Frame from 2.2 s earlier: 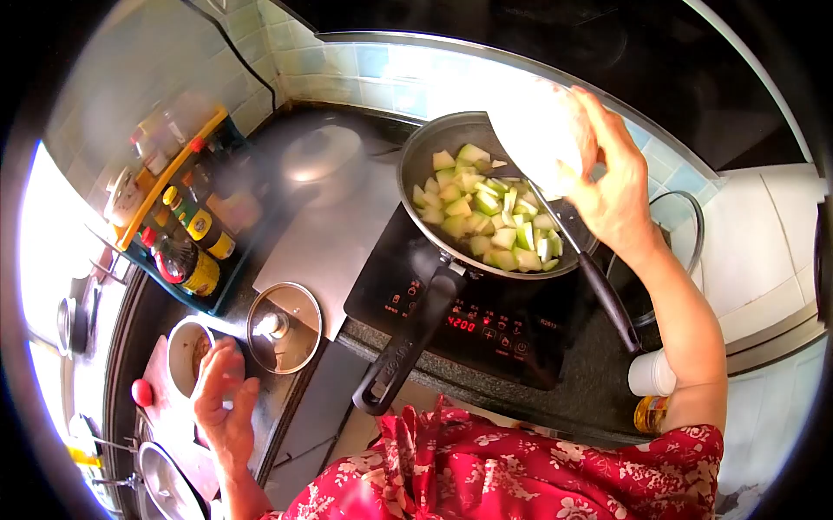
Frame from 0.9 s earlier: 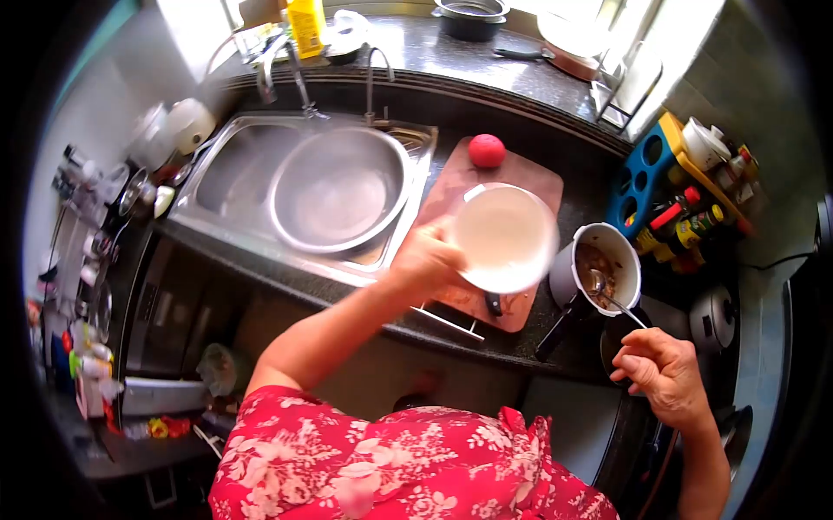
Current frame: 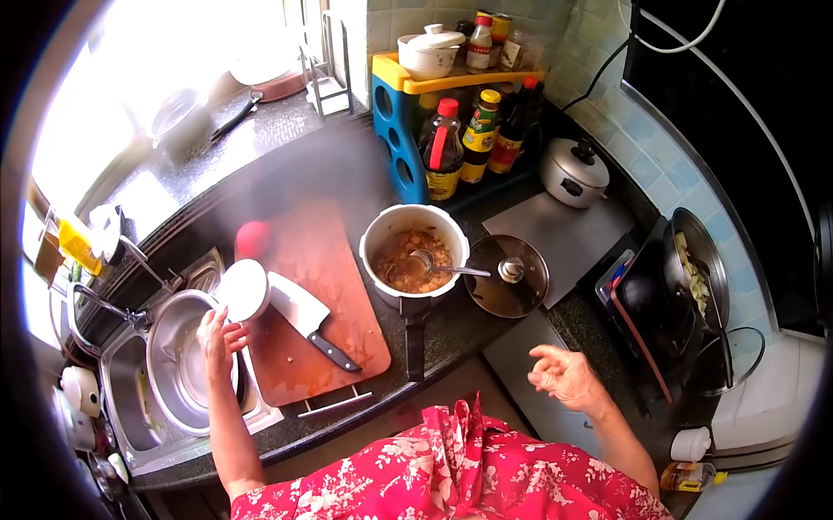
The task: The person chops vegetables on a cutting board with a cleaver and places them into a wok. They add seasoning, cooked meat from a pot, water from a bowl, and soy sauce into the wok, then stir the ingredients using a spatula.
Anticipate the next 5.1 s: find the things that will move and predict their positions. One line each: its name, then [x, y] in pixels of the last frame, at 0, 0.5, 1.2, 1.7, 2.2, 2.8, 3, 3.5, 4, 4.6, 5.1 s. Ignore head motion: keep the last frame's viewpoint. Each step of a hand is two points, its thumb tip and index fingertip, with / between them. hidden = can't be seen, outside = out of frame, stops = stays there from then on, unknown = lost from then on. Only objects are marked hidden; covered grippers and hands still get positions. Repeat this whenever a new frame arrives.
black-handled spatula: [720, 325] [720, 325] [720, 325] [720, 325] [720, 325] [720, 325] [720, 325] [713, 315] [705, 296] [713, 310] [715, 330]
left hand: [223, 307]/[223, 308] [287, 294]/[269, 274] [517, 185]/[503, 175] [435, 153]/[420, 138] [442, 144]/[428, 133] [440, 152]/[434, 151] [439, 149]/[439, 146] [438, 143]/[435, 144] [441, 141]/[438, 143] [438, 138]/[436, 141] [436, 136]/[433, 137]
right hand: [531, 374]/[533, 358] [582, 361]/[578, 352] [607, 404]/[609, 406] [589, 366]/[587, 361] [574, 352]/[575, 342] [567, 333]/[569, 322] [584, 345]/[587, 333] [729, 354]/[739, 342] [724, 343]/[730, 319] [729, 352]/[735, 330] [734, 381]/[741, 356]

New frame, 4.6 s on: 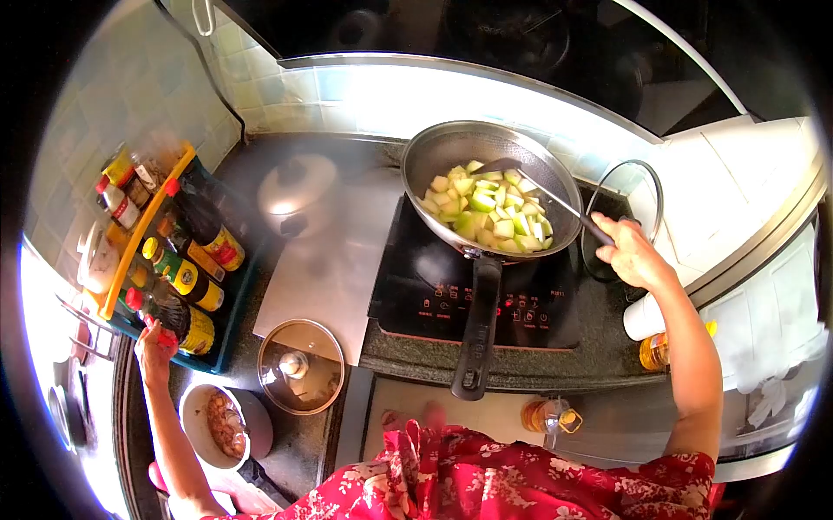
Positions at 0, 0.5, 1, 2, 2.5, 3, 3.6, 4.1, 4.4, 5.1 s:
large soy sauce bottle with red handle: [178, 322] [178, 323] [180, 322] [172, 327] [161, 330] [136, 340] [128, 341] [252, 314] [334, 281] [351, 283]
red bottle cap: [134, 298] [132, 298] [133, 300] [134, 302] [129, 302] [123, 297] [129, 256] [259, 190] [355, 147] [375, 152]
black-handled spatula: [556, 200] [573, 228] [579, 239] [550, 202] [540, 204] [557, 212] stops
left hand: [155, 319]/[157, 323] [154, 318]/[154, 319] [152, 315]/[153, 316] [154, 314]/[155, 318] [154, 315]/[158, 322] [147, 320]/[149, 326] [138, 296]/[147, 324] [234, 245]/[238, 277] [317, 205]/[312, 232] [364, 192]/[355, 224]
right hand: [608, 254]/[598, 219] [638, 294]/[629, 251] [657, 304]/[646, 262] [594, 267]/[591, 231] [594, 239]/[600, 211] [514, 191]/[502, 165] [212, 234]/[230, 200] [227, 189]/[272, 176] [343, 138]/[381, 132] [364, 119]/[397, 135]

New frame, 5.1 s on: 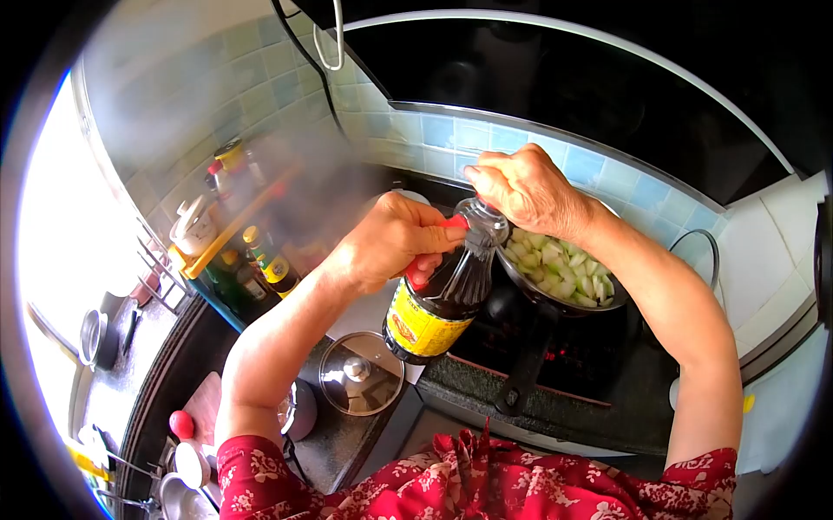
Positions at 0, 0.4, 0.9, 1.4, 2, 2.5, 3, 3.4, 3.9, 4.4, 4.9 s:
large soy sauce bottle with red handle: [441, 291] [426, 287] [407, 293] [394, 321] [377, 321] [374, 324] [370, 316] [381, 307] [413, 283] [438, 279] [455, 260]
red bottle cap: [473, 202] [481, 205] [454, 214] [436, 232] [414, 237] [404, 235] [407, 235] [425, 228] [466, 209] [508, 207] [667, 254]
left hand: [462, 229]/[451, 251] [450, 240]/[440, 258] [423, 251]/[408, 275] [415, 273]/[406, 276] [395, 278]/[390, 286] [387, 270]/[381, 278] [392, 266]/[382, 277] [406, 253]/[395, 268] [434, 238]/[421, 248] [475, 234]/[455, 247] [494, 222]/[476, 232]
right hand: [468, 175]/[490, 191] [463, 182]/[484, 199] [462, 211]/[448, 197] [414, 213]/[450, 221] [397, 219]/[419, 224] [389, 207]/[412, 220] [395, 215]/[417, 217] [410, 214]/[425, 217] [446, 196]/[469, 193] [504, 207]/[507, 213] [668, 262]/[657, 248]

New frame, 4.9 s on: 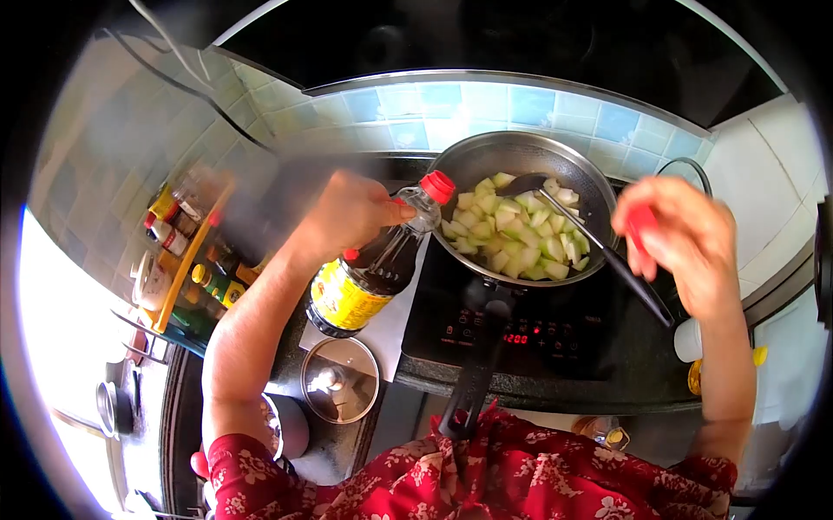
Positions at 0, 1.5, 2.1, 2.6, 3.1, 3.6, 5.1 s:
large soy sauce bottle with red handle: [370, 266] [397, 251] [395, 246] [393, 245] [399, 245] [411, 226] [218, 333]
red bottle cap: [640, 225] [623, 374] [624, 369] [624, 367] [622, 371] [618, 373] [169, 284]
left hand: [407, 209]/[388, 226] [439, 202]/[421, 206] [440, 203]/[423, 205] [442, 202]/[424, 203] [447, 202]/[429, 205] [444, 175]/[417, 184] [214, 281]/[219, 299]
right hand: [642, 239]/[624, 217] [616, 388]/[610, 372] [617, 385]/[611, 367] [615, 383]/[611, 366] [616, 387]/[610, 369] [612, 389]/[606, 370] [198, 239]/[231, 216]

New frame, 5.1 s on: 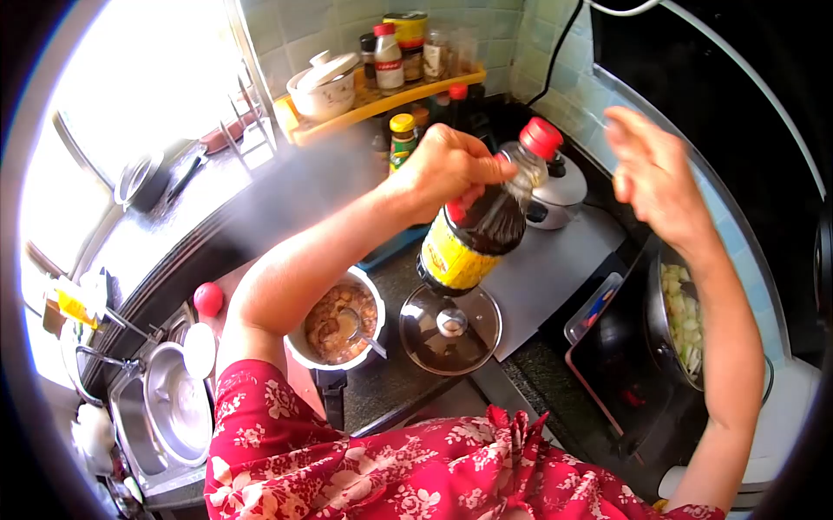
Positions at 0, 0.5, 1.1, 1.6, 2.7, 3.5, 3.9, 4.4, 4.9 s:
large soy sauce bottle with red handle: [479, 225] [379, 194] [367, 195] [374, 205] stops
red bottle cap: [543, 135] [390, 121] [358, 140] [331, 150] [362, 153] stops
black-handled spatula: [711, 349] [711, 349] [715, 345] [736, 364] [721, 379] [710, 358] [720, 378] [729, 358] [737, 396]
left hand: [514, 167]/[494, 187] [376, 173]/[373, 164] [350, 177]/[352, 174] [333, 182]/[329, 176] [660, 442]/[653, 423] [659, 442]/[653, 423] [658, 444]/[654, 426] [655, 442]/[648, 431] [667, 434]/[652, 424]
right hand: [604, 137]/[607, 143] [751, 354]/[753, 360] [714, 411]/[728, 382] [725, 421]/[735, 398] [721, 445]/[724, 420] [719, 419]/[716, 398] [722, 441]/[727, 416] [727, 418]/[734, 393] [724, 466]/[735, 440]

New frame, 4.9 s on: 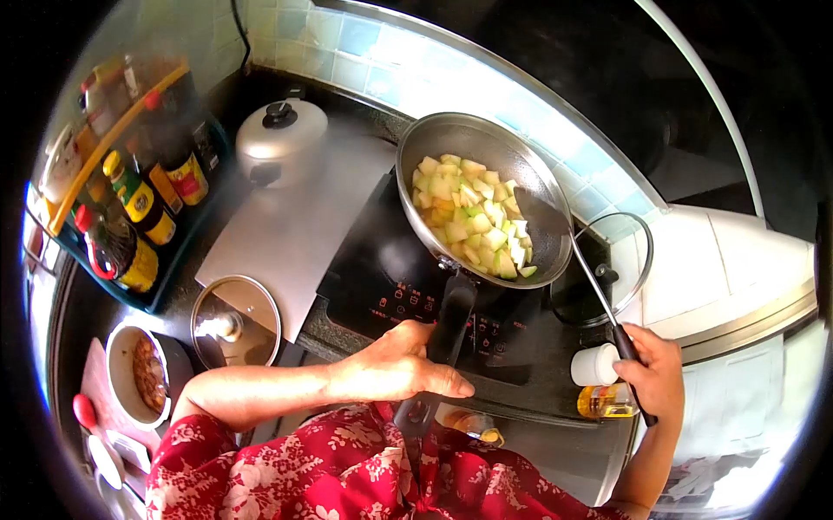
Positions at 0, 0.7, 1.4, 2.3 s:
black-handled spatula: [592, 281] [620, 289] [631, 261] [606, 241]
left hand: [472, 381]/[450, 369] [468, 389]/[465, 364] [473, 390]/[459, 362] [460, 397]/[449, 367]
right hand: [620, 367]/[620, 331] [691, 337]/[686, 308] [707, 281]/[704, 261] [684, 273]/[680, 254]

